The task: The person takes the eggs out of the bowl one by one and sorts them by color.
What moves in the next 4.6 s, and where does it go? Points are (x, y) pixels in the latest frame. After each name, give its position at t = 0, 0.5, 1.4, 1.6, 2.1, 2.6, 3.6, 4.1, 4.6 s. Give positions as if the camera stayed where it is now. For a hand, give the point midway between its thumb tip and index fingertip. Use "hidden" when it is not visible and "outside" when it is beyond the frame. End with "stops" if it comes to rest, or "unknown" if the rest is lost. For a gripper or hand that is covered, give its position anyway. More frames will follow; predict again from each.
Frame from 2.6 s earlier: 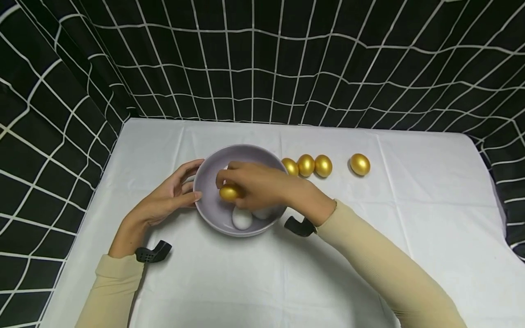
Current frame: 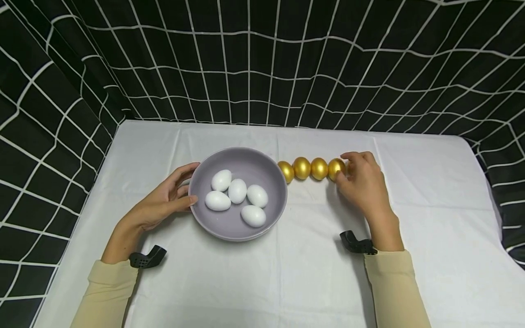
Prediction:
white egg: (258, 196) (258, 196) (258, 196) (258, 196) (258, 196) (253, 193) (252, 193) (257, 183) (272, 175)
right hand: (345, 166) (345, 163) (311, 162) (296, 163) (272, 175) (264, 191) (266, 195) (266, 184) (281, 175)

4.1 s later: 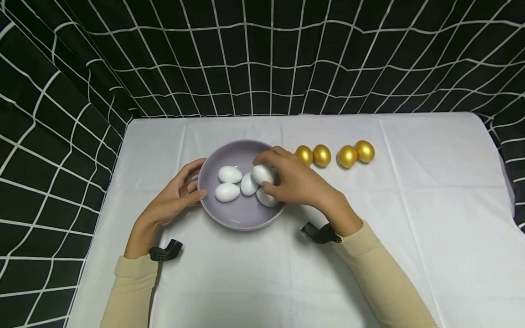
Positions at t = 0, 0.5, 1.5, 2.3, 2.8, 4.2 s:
white egg: (262, 175) (277, 166) (305, 175) (303, 190) (302, 188) hidden
white egg: (267, 197) (267, 197) (267, 197) (267, 197) (267, 197) (252, 204)
right hand: (271, 175) (285, 166) (313, 172) (308, 185) (308, 180) (270, 200)

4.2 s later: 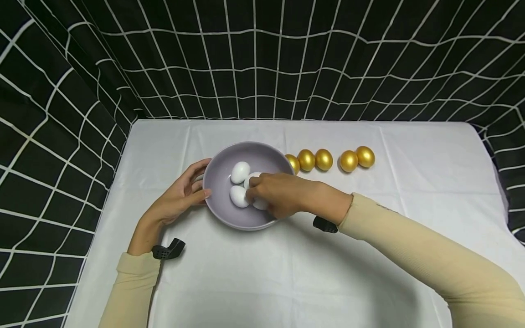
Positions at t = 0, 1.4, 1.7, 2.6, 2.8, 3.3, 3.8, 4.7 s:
white egg: (261, 201) (258, 191) (261, 187) (302, 177) (312, 179) (324, 182) (323, 188) (319, 189)
right hand: (273, 202) (267, 190) (271, 185) (311, 175) (320, 176) (330, 178) (327, 183) (327, 183)

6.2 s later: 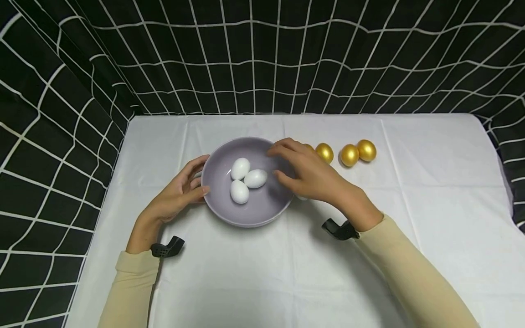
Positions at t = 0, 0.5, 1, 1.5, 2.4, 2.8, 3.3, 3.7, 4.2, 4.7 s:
white egg: (256, 179) (256, 179) (251, 179) (250, 179) (256, 179) (258, 171) (265, 166) (272, 164) (287, 163) (319, 164)
right hand: (282, 165) (266, 171) (258, 178) (262, 181) (268, 181) (268, 173) (274, 167) (280, 164) (298, 163) (326, 162)

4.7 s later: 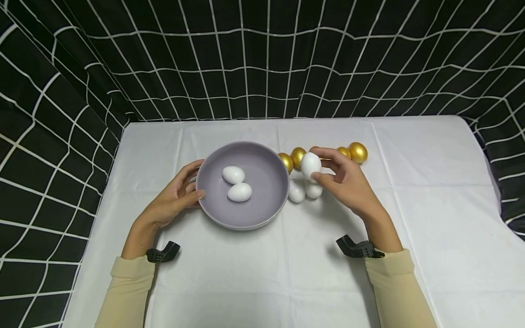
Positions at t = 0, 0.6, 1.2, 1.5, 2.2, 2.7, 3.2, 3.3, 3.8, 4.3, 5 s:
white egg: (311, 166) (327, 169) (331, 177) stops
right hand: (319, 164) (333, 167) (336, 172) (336, 175) (334, 179) (336, 175) (323, 162) (318, 161) (276, 167) (250, 182) (245, 193)

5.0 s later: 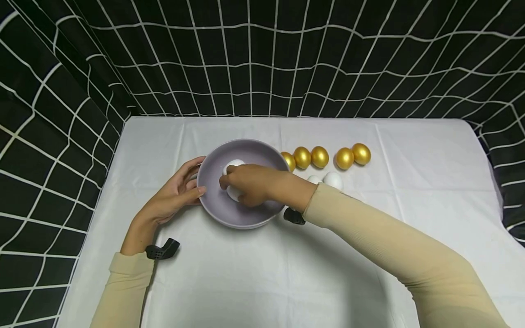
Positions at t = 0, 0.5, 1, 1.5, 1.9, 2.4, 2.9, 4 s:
white egg: (235, 191) (234, 193) (240, 189) (248, 182) (264, 176) (305, 169) (340, 166) (355, 176)
right hand: (247, 191) (248, 194) (251, 190) (258, 180) (274, 174) (314, 168) (346, 164) (357, 171)

